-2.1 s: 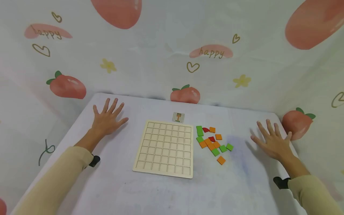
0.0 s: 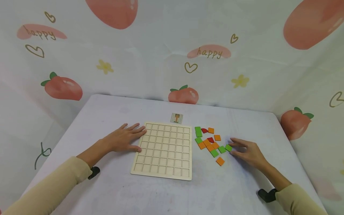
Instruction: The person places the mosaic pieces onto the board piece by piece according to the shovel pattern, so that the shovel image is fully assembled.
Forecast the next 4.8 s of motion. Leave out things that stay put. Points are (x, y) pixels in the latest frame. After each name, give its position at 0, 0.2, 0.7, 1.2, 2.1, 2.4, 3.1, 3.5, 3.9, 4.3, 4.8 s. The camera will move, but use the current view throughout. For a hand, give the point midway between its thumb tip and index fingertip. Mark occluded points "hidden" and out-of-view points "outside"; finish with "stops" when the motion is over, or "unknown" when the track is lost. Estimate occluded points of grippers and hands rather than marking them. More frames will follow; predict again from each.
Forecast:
green square tile: (228, 148) (228, 148) (228, 147) (228, 146) (204, 146) (197, 149) (181, 164) (172, 170) (171, 171) stops
right hand: (229, 147) (229, 147) (229, 147) (229, 145) (206, 145) (197, 149) (179, 163) (171, 169) (170, 171) (168, 171) (174, 167)

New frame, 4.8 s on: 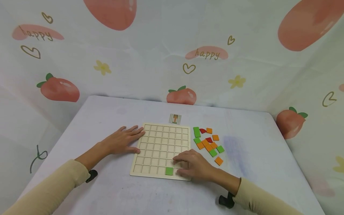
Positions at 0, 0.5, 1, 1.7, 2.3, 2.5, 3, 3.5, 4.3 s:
green square tile: (220, 149) (220, 149) (220, 149) (220, 149) (220, 148) (220, 146) (203, 145) (184, 146) (163, 165)
right hand: (173, 167) (200, 152) (220, 149) (221, 148) (221, 148) (221, 145) (204, 145) (184, 147) (161, 166)

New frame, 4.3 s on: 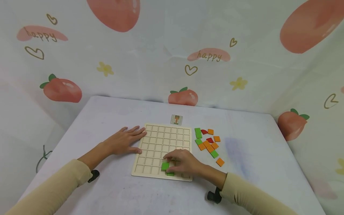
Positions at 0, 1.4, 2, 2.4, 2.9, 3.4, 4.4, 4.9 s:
right hand: (163, 166) (159, 172) (189, 156) (209, 155) (216, 155) (216, 154) (212, 158) (209, 159)

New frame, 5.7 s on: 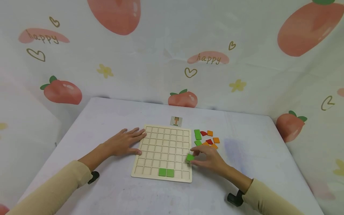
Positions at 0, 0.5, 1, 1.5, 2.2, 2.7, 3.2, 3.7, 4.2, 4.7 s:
green square tile: (190, 158) (172, 165) (158, 169) (155, 170) stops
right hand: (189, 159) (169, 166) (154, 169) (151, 172) (151, 172) (150, 173) (150, 173) (150, 173) (168, 169) (199, 162)

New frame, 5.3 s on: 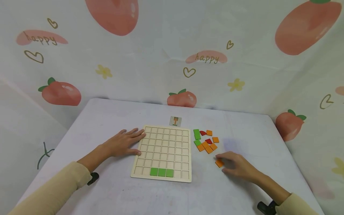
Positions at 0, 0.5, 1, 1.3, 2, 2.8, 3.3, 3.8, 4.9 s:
orange square tile: (219, 163) (219, 162) (213, 159) (205, 157) (183, 156) (165, 164) stops
right hand: (218, 165) (219, 163) (213, 161) (205, 159) (182, 159) (163, 165) (161, 165) (161, 165) (202, 137)

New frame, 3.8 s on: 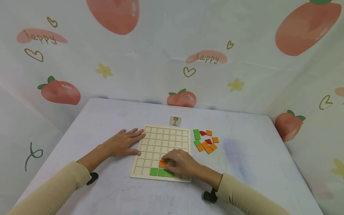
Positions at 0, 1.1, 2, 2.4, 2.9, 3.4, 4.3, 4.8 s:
orange square tile: (216, 140) (216, 140) (216, 140) (215, 140) (216, 139) (211, 137) (187, 146) (178, 149)
right hand: (161, 165) (202, 137) (217, 138) (217, 138) (217, 138) (211, 136) (186, 146) (176, 149)

